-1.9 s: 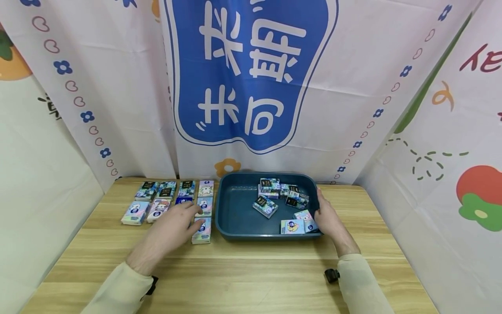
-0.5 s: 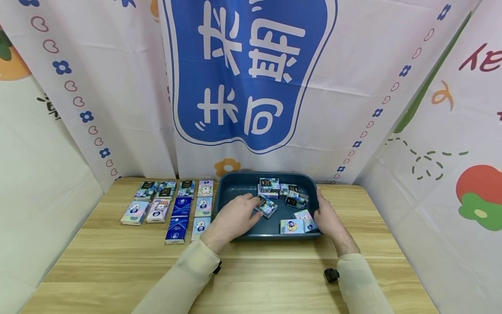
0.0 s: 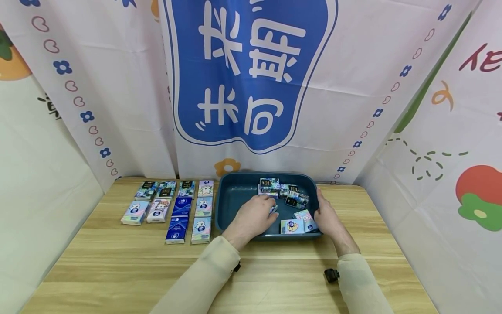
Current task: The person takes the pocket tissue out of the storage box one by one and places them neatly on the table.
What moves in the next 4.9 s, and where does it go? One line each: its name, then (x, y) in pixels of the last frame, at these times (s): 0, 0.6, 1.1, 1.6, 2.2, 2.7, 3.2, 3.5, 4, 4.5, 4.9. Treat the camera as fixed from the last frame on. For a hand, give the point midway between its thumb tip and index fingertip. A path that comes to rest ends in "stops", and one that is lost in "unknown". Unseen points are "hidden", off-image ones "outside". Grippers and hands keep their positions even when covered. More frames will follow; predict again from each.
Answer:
black and teal floral tissue pack: (271, 208) hidden hidden hidden (260, 194) (257, 196) (246, 192) (236, 190) (217, 187) (194, 190) (174, 196)
left hand: (269, 210) (273, 209) (271, 211) (267, 209) (262, 205) (251, 195) (239, 191) (230, 189) (209, 187) (186, 189) (167, 194)

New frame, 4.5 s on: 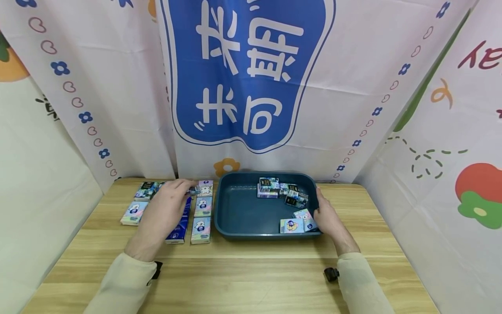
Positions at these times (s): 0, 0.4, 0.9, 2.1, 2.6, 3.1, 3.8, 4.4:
black and teal floral tissue pack: (193, 190) (173, 197) (159, 213) (156, 222) (156, 224) (156, 229) stops
left hand: (185, 190) (166, 194) (154, 209) (149, 219) (155, 224) (155, 231) (160, 229) (193, 217)

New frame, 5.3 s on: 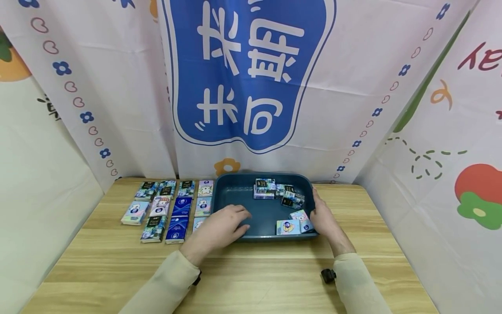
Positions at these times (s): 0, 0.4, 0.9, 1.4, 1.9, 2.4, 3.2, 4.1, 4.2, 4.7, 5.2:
light blue tissue pack with orange cartoon: (288, 228) (288, 228) (288, 228) (292, 227) (290, 227) (279, 222) (252, 210) (211, 204) (207, 204) (183, 202) (157, 209)
left hand: (243, 223) (260, 222) (278, 222) (287, 224) (285, 222) (274, 216) (246, 204) (205, 195) (200, 194) (176, 193) (150, 200)

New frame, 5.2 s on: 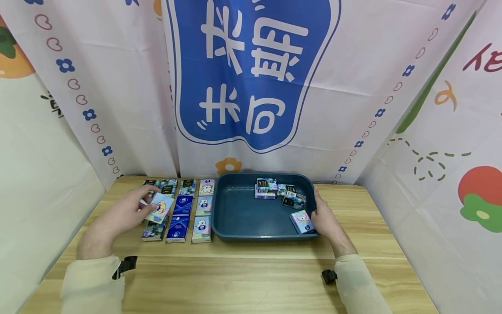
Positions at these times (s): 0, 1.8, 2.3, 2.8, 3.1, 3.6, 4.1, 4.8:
light blue tissue pack with orange cartoon: (159, 208) hidden hidden (130, 229) stops

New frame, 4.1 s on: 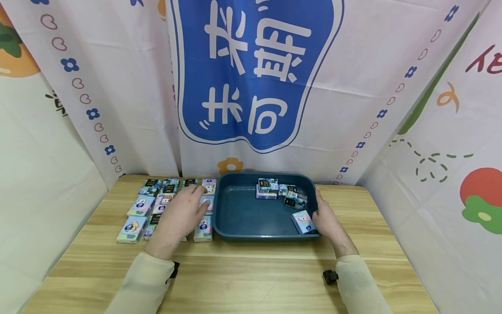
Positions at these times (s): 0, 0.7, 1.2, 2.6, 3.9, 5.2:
light blue tissue pack with pink cartoon: (304, 222) (304, 222) (304, 222) (305, 223) (297, 219) (284, 214)
left hand: (201, 197) (235, 212) (259, 212) (298, 217) (286, 218) (280, 216)

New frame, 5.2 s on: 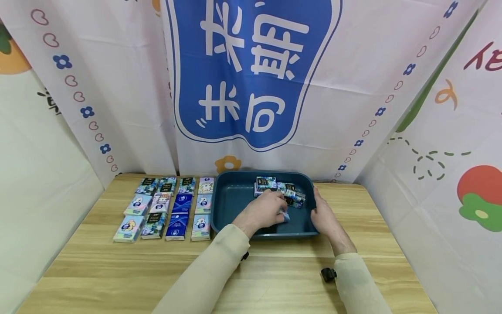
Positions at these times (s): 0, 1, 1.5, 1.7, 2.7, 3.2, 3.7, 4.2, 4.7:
light blue tissue pack with pink cartoon: (282, 213) (253, 203) (237, 203) (232, 205) (204, 226) (203, 242) (209, 249) stops
left hand: (278, 215) (250, 200) (232, 200) (228, 201) (200, 217) (202, 232) (206, 246) (201, 258) (195, 262)

